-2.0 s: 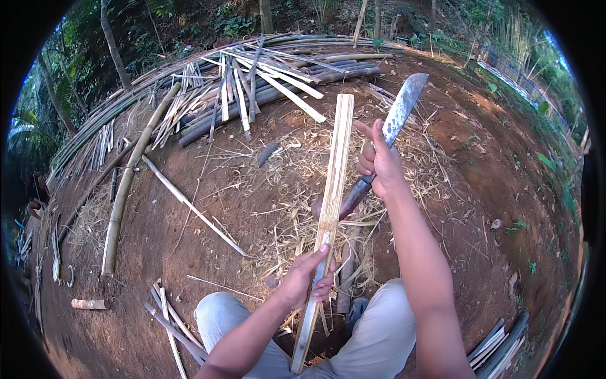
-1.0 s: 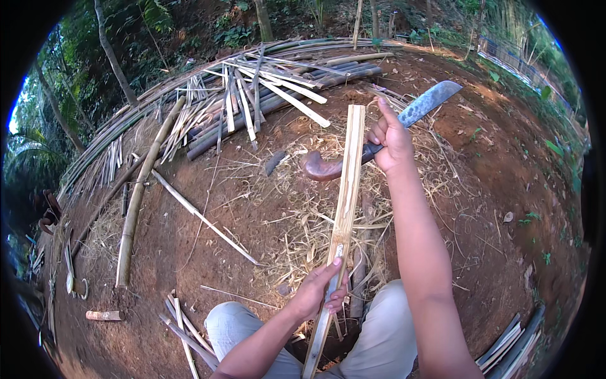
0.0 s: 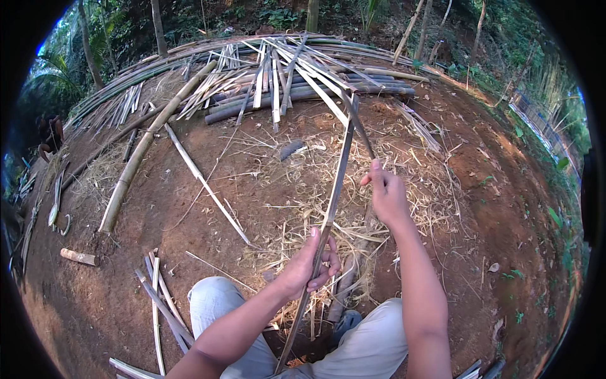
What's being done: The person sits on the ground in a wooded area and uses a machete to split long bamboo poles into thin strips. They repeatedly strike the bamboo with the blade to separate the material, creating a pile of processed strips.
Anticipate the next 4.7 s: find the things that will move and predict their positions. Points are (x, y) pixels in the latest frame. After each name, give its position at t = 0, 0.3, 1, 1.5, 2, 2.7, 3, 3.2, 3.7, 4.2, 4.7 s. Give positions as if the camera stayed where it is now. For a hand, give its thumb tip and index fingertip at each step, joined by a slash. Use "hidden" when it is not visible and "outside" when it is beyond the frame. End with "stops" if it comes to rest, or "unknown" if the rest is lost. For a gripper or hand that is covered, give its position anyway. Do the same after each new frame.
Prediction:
flat bamboo strip: (328, 226) (306, 229) (360, 263) (329, 241) (313, 228) (322, 245) (321, 246) (311, 245) (300, 234) (313, 229) (321, 250)
machete with wooden handle: (371, 156) (318, 217) (368, 164) (395, 163) (314, 234) (332, 175) (329, 191) (340, 158) (380, 159) (319, 212) (350, 166)
left hand: (313, 227)/(332, 249) (311, 233)/(313, 250) (353, 278)/(345, 295) (314, 237)/(337, 269) (305, 240)/(315, 261) (317, 257)/(320, 277) (316, 260)/(317, 281) (309, 257)/(311, 279) (287, 235)/(311, 262) (296, 227)/(315, 241) (305, 254)/(319, 266)
right hand: (370, 164)/(369, 189) (314, 228)/(348, 224) (380, 170)/(391, 198) (397, 173)/(395, 203) (311, 245)/(346, 240) (327, 190)/(356, 203) (331, 200)/(359, 206) (336, 167)/(366, 168) (383, 156)/(384, 190) (325, 225)/(349, 225) (347, 184)/(362, 198)

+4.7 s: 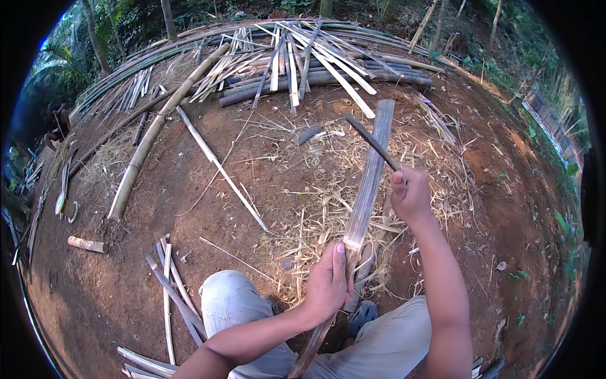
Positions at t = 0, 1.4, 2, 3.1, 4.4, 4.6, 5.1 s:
flat bamboo strip: (354, 243) (254, 207) (314, 222) (360, 192) (296, 292) (290, 306) (293, 289)
machete with wooden handle: (386, 157) (352, 190) (360, 195) (346, 208) (300, 295) (294, 308) (314, 278)
left hand: (338, 246)/(349, 258) (255, 201)/(234, 202) (266, 232)/(256, 199) (340, 259)/(335, 263) (271, 338)/(279, 321) (259, 347)/(264, 326) (250, 309)/(246, 294)
right hand: (386, 176)/(394, 190) (340, 224)/(336, 212) (371, 223)/(374, 215) (371, 201)/(372, 207) (323, 308)/(323, 299) (316, 317)/(316, 308) (316, 293)/(308, 295)

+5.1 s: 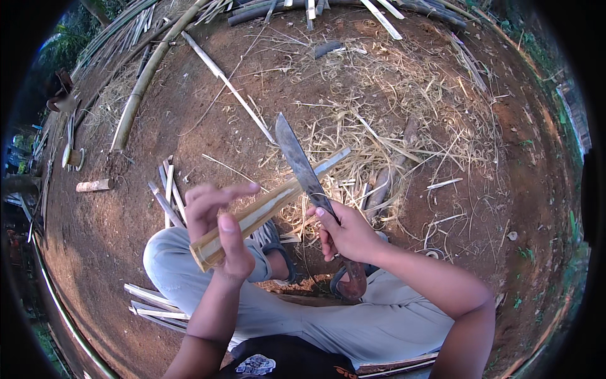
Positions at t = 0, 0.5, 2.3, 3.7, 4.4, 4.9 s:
flat bamboo strip: (279, 197) (287, 104) (314, 150) (302, 138) (280, 136) (280, 131)
machete with wooden handle: (317, 194) (358, 241) (254, 190) (340, 173) (289, 173) (341, 170)
left hand: (216, 220)/(219, 203) (250, 2)/(285, 70) (167, 220)/(240, 204) (157, 155)/(210, 167) (129, 137)/(181, 151) (136, 111)/(176, 130)
right hand: (318, 213)/(310, 216) (347, 252)/(350, 241) (310, 219)/(314, 215) (341, 197)/(344, 192) (322, 199)/(322, 189) (338, 197)/(339, 193)

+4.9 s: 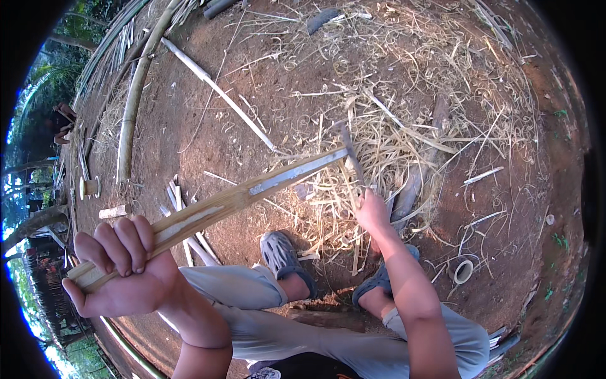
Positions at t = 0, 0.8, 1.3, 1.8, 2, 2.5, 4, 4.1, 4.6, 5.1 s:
flat bamboo strip: (235, 198) (198, 291) (179, 326) (193, 320) (202, 348) (235, 315) (264, 283) (263, 282) (258, 283) (249, 318)
machete with wooden handle: (358, 172) (367, 208) (249, 254) (240, 262) (340, 222) (242, 269) (299, 217) (267, 247) (305, 231) (265, 273)
left hand: (62, 286)/(103, 274) (75, 368)/(98, 360) (81, 350)/(110, 335) (95, 355)/(134, 341) outside/(166, 377) outside/(171, 377) outside/(187, 377) outside/(181, 374) outside/(183, 376) outside
right hand: (356, 207)/(358, 200) (359, 220)/(359, 220) (290, 311)/(295, 292) (297, 312)/(309, 305) (349, 257)/(356, 261) (306, 305)/(315, 294) (329, 273)/(337, 272) (317, 268)/(328, 265) (326, 265)/(335, 267) (317, 287)/(329, 283)

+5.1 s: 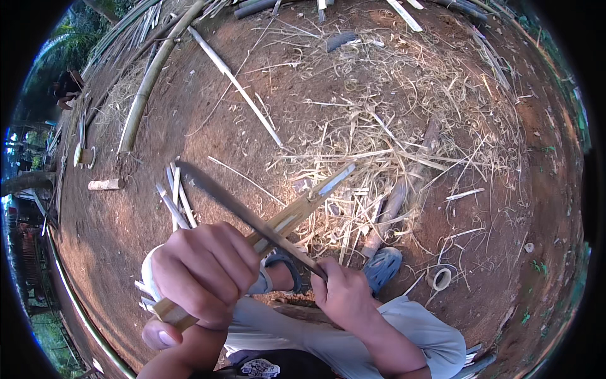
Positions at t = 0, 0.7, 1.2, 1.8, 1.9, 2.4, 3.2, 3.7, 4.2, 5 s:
flat bamboo strip: (292, 216) (249, 210) (238, 222) (270, 169) (274, 166) (276, 165) (243, 159) (237, 172) (234, 159) (217, 167)
machete with wooden handle: (270, 233) (334, 197) (311, 208) (351, 186) (351, 185) (334, 198) (361, 191) (351, 192) (356, 205) (292, 179)
left hand: (159, 328)/(215, 304) (135, 293)/(181, 274) (142, 318)/(200, 290) (107, 254)/(167, 248) (120, 261)/(172, 255) (111, 229)/(146, 231) (100, 175)/(133, 178) (99, 188)/(131, 194) (98, 163)/(127, 159) (105, 171)/(137, 187)
right hand: (319, 250)/(328, 251) (343, 227)/(348, 227) (331, 227)/(337, 225) (352, 207)/(355, 217) (352, 203)/(356, 211) (337, 208)/(341, 214) (358, 214)/(361, 211) (352, 220)/(355, 217) (352, 219)/(355, 222) (308, 216)/(319, 217)

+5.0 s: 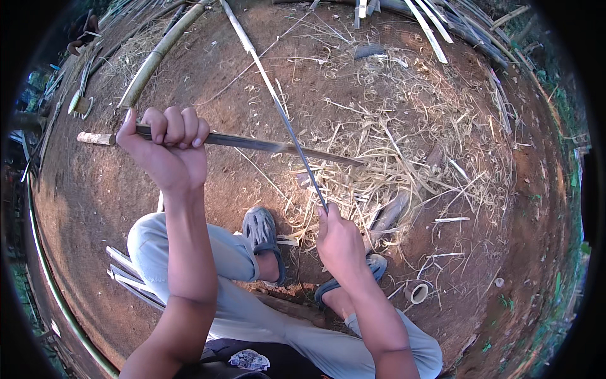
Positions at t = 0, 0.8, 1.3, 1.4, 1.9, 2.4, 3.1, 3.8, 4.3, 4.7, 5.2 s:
flat bamboo strip: (256, 144) (273, 149) (281, 149) (282, 144) (274, 140) (273, 129) (281, 144) (299, 148) (310, 143) (304, 137) (288, 138)
machete with wooden handle: (311, 175) (334, 180) (333, 186) (369, 191) (370, 199) (351, 203) (270, 174) (296, 177) (365, 183) (365, 178) (354, 178)
left hand: (126, 114)/(159, 143) (127, 119)/(160, 151) (125, 116)/(155, 149) (127, 111)/(154, 144) (127, 104)/(154, 123) (123, 113)/(158, 104) (124, 137)/(171, 137) (132, 145)/(189, 149) (134, 133)/(191, 144) (132, 126)/(182, 142) (123, 118)/(164, 128)
right hand: (320, 214)/(328, 218) (341, 209)/(347, 215) (350, 209)/(354, 208) (370, 210)/(370, 213) (366, 209)/(368, 215) (345, 220)/(346, 229) (306, 225)/(315, 226) (324, 220)/(330, 220) (363, 204)/(365, 211) (367, 194)/(367, 203) (359, 207)/(359, 210)

